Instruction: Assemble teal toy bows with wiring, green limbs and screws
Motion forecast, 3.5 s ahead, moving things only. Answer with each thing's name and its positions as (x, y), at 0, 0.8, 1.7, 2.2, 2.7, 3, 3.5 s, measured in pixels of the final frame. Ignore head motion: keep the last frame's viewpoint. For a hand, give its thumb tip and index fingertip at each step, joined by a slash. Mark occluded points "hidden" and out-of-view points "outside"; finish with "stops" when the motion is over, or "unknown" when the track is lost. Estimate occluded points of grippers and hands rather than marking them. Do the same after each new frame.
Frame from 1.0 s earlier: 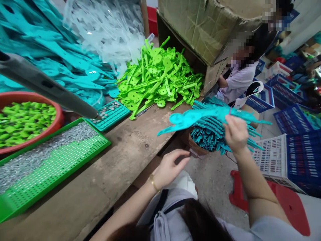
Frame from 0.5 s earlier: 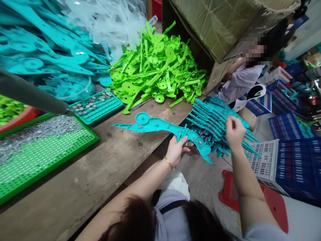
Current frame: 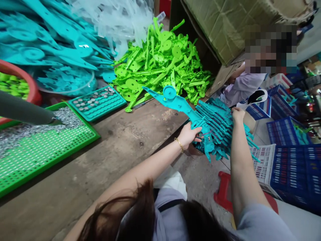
teal plastic bow half: (195, 119) (179, 110) (173, 119) (170, 120) (179, 127) stops
thin red and blue wire: (218, 123) (210, 116) (206, 118) (197, 125) (219, 125) (219, 125) (215, 123)
left hand: (203, 128)/(200, 125) (187, 114)/(181, 115) (181, 122)/(178, 122) (177, 125)/(174, 123) (187, 135)/(183, 133) stops
right hand: (228, 108)/(229, 109) (225, 110)/(223, 107) (224, 107)/(225, 103) (205, 121)/(203, 121) (235, 100)/(232, 103) (234, 102)/(231, 105) (226, 106)/(225, 106)

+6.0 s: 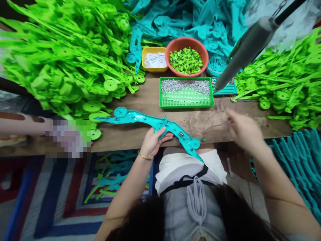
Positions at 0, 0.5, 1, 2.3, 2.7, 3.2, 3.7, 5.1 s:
teal plastic bow half: (160, 125) (160, 125) (177, 123) (176, 124) (175, 125) (175, 124) (183, 127) (185, 129)
thin red and blue wire: (213, 120) (216, 111) (231, 106) (231, 106) (231, 106) (231, 106) (227, 113) (224, 112)
left hand: (168, 127)/(166, 126) (166, 127)/(164, 128) (178, 137)/(174, 133) (196, 129)/(195, 124) (196, 130)/(195, 125) (195, 129)/(195, 125) (202, 132)/(206, 126) (185, 138)/(186, 131)
right hand: (224, 126)/(219, 113) (206, 140)/(201, 135) (217, 123)/(214, 121) (209, 129)/(206, 127) (209, 129)/(207, 123) (199, 134)/(195, 125) (224, 105)/(220, 103) (196, 129)/(197, 131)

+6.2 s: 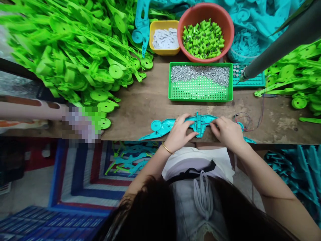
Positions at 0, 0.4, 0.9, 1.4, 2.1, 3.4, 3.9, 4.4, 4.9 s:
teal plastic bow half: (199, 123) (199, 123) (198, 123) (199, 118) (202, 118) (202, 123) (203, 124) (203, 126) (208, 122)
thin red and blue wire: (258, 122) (259, 122) (259, 121) (259, 117) (266, 120) (222, 116) (218, 117) (218, 117) (188, 117)
left hand: (197, 133)/(196, 124) (196, 133)/(195, 124) (195, 127)/(193, 127) (183, 117)/(183, 119) (187, 117)/(186, 120) (173, 109)/(174, 112) (172, 108)/(174, 111) (175, 109)/(176, 112) (137, 112)/(137, 115)
right hand: (210, 124)/(213, 125) (206, 125)/(207, 127) (203, 125)/(205, 127) (217, 137)/(211, 134) (219, 142)/(214, 136) (230, 119)/(229, 113) (234, 124)/(233, 124) (231, 119)/(230, 107) (241, 126)/(237, 118)

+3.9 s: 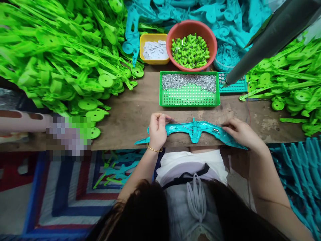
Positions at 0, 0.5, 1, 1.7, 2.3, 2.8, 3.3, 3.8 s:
thin red and blue wire: (206, 123) (203, 123) (179, 123) (190, 125) (195, 123) (198, 121) (191, 120) (200, 116)
green plastic limb with round end: hidden hidden hidden hidden outside outside (132, 116) (154, 122)
left hand: (163, 115)/(166, 117) (167, 116)/(168, 118) (129, 120)/(129, 123) (139, 134)/(144, 137) (14, 59)/outside outside (138, 132)/(132, 129) (174, 135)/(171, 126)
right hand: (224, 127)/(223, 127) (220, 123)/(218, 111) (231, 129)/(227, 122) (147, 144)/(147, 139) unknown

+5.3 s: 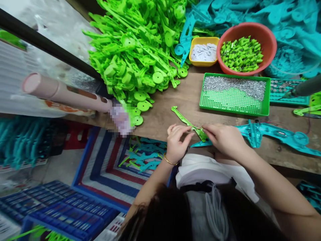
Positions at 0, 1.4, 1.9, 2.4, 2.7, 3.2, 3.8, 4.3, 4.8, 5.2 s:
teal plastic bow half: (254, 133) (249, 132) (267, 134) stops
thin red and blue wire: (221, 129) (192, 126) (203, 128) (194, 123) (192, 123) (193, 124) (197, 124) (201, 132) stops
green plastic limb with round end: (190, 124) (187, 125) (187, 125) (194, 123) (193, 123) (193, 123) (197, 123) (198, 130) stops
left hand: (193, 132)/(192, 130) (163, 116)/(163, 115) (179, 123)/(180, 124) (183, 123)/(184, 124) (185, 119)/(187, 120) (187, 119)/(188, 120) (192, 126)/(196, 120) (196, 132)/(201, 128) stops
right hand: (205, 131)/(203, 129) (248, 134)/(282, 116) (260, 130)/(270, 117) (200, 124)/(199, 125) (198, 135)/(196, 130) (197, 134)/(198, 132) (200, 134)/(198, 132) (204, 131)/(202, 134) (208, 136)/(207, 137) (208, 134)/(209, 135)

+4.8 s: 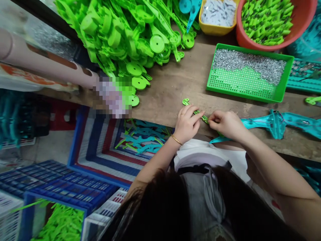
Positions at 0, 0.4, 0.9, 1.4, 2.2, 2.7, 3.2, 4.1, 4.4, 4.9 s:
thin red and blue wire: (204, 118) (206, 117) (205, 118) (206, 118) (205, 118) (208, 121) (208, 121) (214, 123) (214, 124) (220, 125)
left hand: (199, 118)/(205, 114) (200, 118)/(204, 114) (202, 117)/(204, 114) (204, 115)/(204, 114) (202, 116)/(203, 115) (202, 116)/(202, 112) (200, 122)/(202, 117) (207, 130)/(212, 127) stops
right hand: (211, 121)/(210, 123) (212, 119)/(212, 121) (211, 122)/(211, 123) (212, 120)/(211, 122) (207, 122)/(210, 122) (212, 130)/(211, 131) (211, 130)/(211, 131) (220, 128)/(219, 128) (222, 125)/(221, 127) (231, 124)/(232, 127)

